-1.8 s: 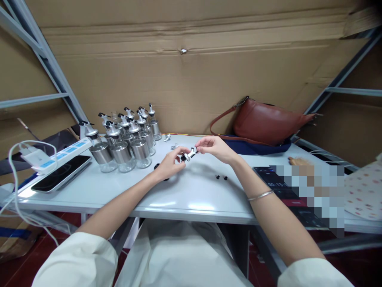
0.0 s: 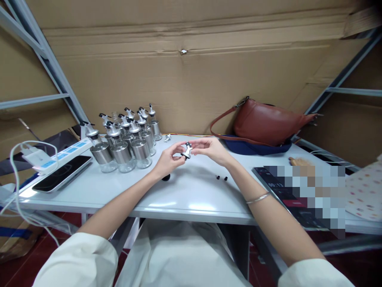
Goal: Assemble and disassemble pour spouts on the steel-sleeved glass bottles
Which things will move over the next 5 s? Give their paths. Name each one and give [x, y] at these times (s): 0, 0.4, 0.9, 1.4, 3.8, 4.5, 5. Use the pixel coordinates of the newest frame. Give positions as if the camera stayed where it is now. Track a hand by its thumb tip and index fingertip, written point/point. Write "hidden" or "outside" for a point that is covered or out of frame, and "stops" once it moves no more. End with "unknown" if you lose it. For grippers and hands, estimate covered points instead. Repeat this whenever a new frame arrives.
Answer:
steel pour spout with black lever: [187, 151] [186, 150] [185, 149] [185, 148] [195, 138] [212, 115] [207, 118]
steel-sleeved glass bottle: hidden hidden hidden hidden hidden [150, 95] [196, 169]
right hand: [191, 154]/[187, 144] [190, 152]/[188, 144] [190, 150]/[187, 144] [188, 152]/[186, 144] [192, 140]/[195, 131] [211, 118]/[208, 112] [208, 126]/[202, 121]

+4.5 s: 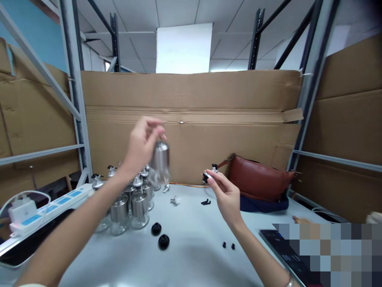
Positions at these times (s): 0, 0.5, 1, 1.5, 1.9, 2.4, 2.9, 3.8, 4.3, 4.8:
steel pour spout with black lever: [208, 175] [206, 180] [199, 197] [203, 196] [205, 196] [207, 198] [205, 206] [191, 181] [120, 117] [119, 144]
steel-sleeved glass bottle: [161, 162] [198, 234] [197, 237] [199, 238] [202, 239] [203, 238] [201, 240] [191, 212] [119, 141] hidden
left hand: [164, 128]/[160, 126] [205, 216]/[194, 186] [206, 221]/[195, 194] [204, 218]/[198, 194] [203, 216]/[196, 195] [203, 216]/[196, 198] [205, 217]/[192, 205] [193, 192]/[189, 166] [123, 127]/[115, 112] unknown
right hand: [208, 179]/[205, 172] [206, 187]/[201, 181] [206, 198]/[193, 197] [208, 201]/[194, 196] [207, 205]/[194, 196] [204, 205]/[194, 196] [209, 212]/[191, 205] [212, 207]/[217, 191] [206, 203]/[204, 194] [204, 204]/[201, 197]

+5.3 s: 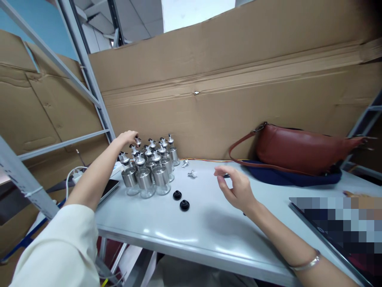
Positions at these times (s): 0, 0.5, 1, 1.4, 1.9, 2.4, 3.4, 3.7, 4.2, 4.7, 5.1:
bare steel pour spout: [185, 163] [185, 163] [185, 163] [185, 163] [185, 163] [185, 163] [191, 170] [193, 172] [197, 180] [206, 184] [211, 184]
left hand: [137, 147]/[138, 139] [136, 148]/[139, 142] [151, 133]/[149, 134] [204, 189]/[187, 194] [196, 180]/[189, 194] [189, 167]/[182, 180] [205, 170]/[195, 162] [200, 180]/[196, 174] [197, 185]/[199, 180] [208, 188]/[209, 181] [212, 191]/[212, 180]
right hand: [220, 176]/[215, 171] [216, 177]/[211, 175] [208, 204]/[206, 202] [201, 214]/[201, 208] [193, 210]/[192, 206] [192, 209]/[189, 207] [217, 178]/[213, 179] [217, 178]/[214, 180] [216, 178]/[214, 180] [211, 189]/[212, 186] [211, 180]/[213, 180]

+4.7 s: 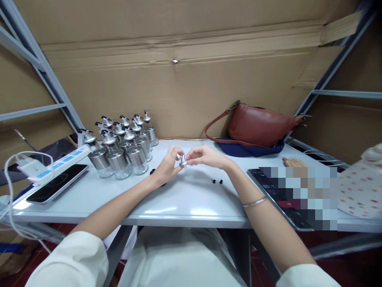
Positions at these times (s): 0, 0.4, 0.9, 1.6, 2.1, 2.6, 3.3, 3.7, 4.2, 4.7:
bare steel pour spout: [182, 160] [186, 160] [190, 167] [190, 170] [192, 172] [190, 173] [191, 174] [193, 175] [194, 182] [187, 163]
small black spout cap: [214, 181] [214, 181] [214, 181] [209, 174] [196, 164] [194, 165] [196, 165] [197, 168] [200, 173] [187, 154]
left hand: [184, 164]/[185, 157] [187, 166]/[187, 156] [193, 163]/[190, 165] [195, 164]/[189, 167] [196, 167]/[191, 169] [196, 168]/[191, 170] [195, 166]/[192, 169] [195, 169]/[193, 171] [199, 173]/[196, 175] [188, 156]/[187, 162]
right hand: [186, 164]/[187, 162] [186, 156]/[188, 156] [192, 164]/[193, 164] [210, 177]/[210, 175] [196, 166]/[199, 165] [193, 166]/[198, 166] [199, 167]/[188, 164] [199, 169]/[192, 167] [202, 174]/[194, 170] [188, 155]/[188, 155]

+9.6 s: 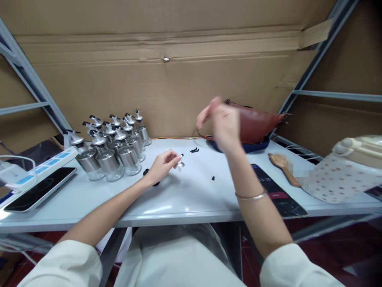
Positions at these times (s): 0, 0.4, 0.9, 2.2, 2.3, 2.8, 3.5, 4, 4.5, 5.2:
bare steel pour spout: [180, 163] [179, 161] [177, 158] [174, 152] [177, 151] [177, 151] [171, 150] stops
small black spout cap: [183, 155] hidden hidden hidden hidden hidden [179, 140] [177, 143] [177, 145] hidden
left hand: [182, 158]/[179, 160] [180, 156]/[181, 157] [183, 160]/[179, 154] [172, 145]/[180, 154] [175, 149]/[181, 153] [174, 155]/[178, 150] [169, 142]/[173, 148] [169, 142]/[174, 149] [171, 143]/[175, 152] [175, 151]/[176, 149]
right hand: [198, 111]/[189, 126] [173, 152]/[182, 160] [175, 148]/[186, 158] [180, 143]/[181, 150] [181, 141]/[183, 150] [177, 141]/[188, 154] [178, 143]/[180, 142] [177, 144]/[178, 145] [176, 145]/[179, 149] [176, 141]/[184, 151]

